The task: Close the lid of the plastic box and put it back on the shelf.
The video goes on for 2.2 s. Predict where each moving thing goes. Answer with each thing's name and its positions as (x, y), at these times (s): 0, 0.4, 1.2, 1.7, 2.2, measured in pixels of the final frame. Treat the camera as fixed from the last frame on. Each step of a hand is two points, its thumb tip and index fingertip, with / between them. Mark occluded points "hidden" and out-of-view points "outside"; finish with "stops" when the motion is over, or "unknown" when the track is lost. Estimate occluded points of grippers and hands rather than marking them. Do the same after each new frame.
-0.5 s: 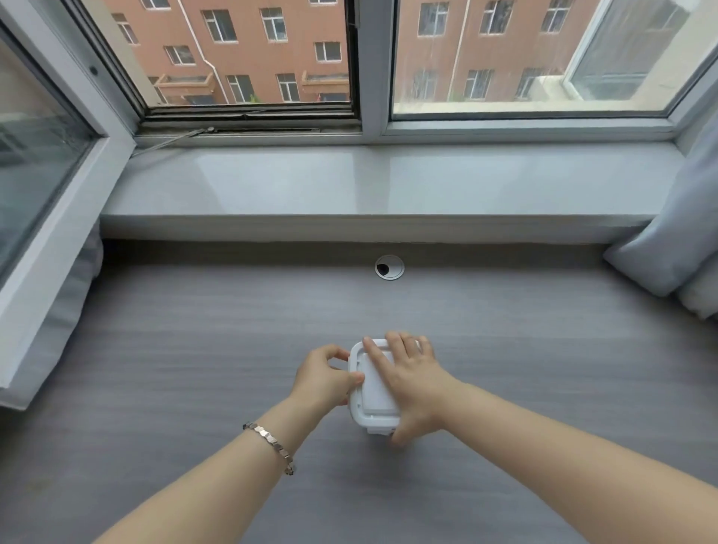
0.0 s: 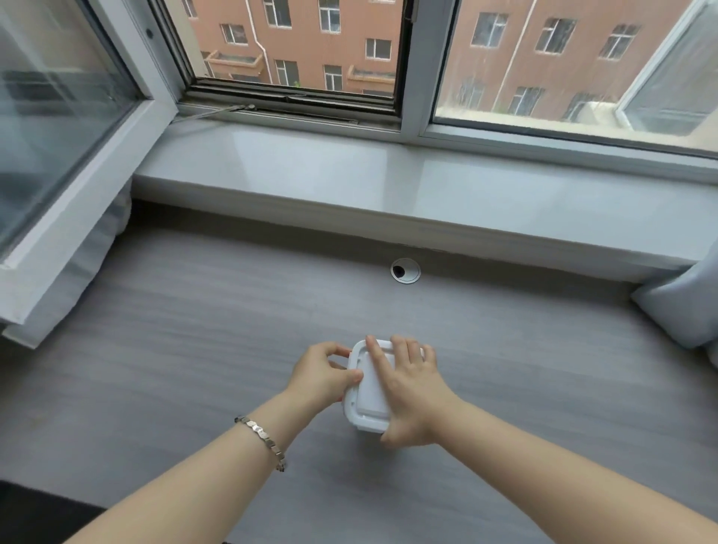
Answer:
clear plastic box with white lid: (378, 387) (269, 401) outside outside outside
left hand: (359, 371)/(357, 357) (240, 463)/(253, 386) outside unknown
right hand: (380, 428)/(368, 331) (247, 442)/(281, 331) unknown

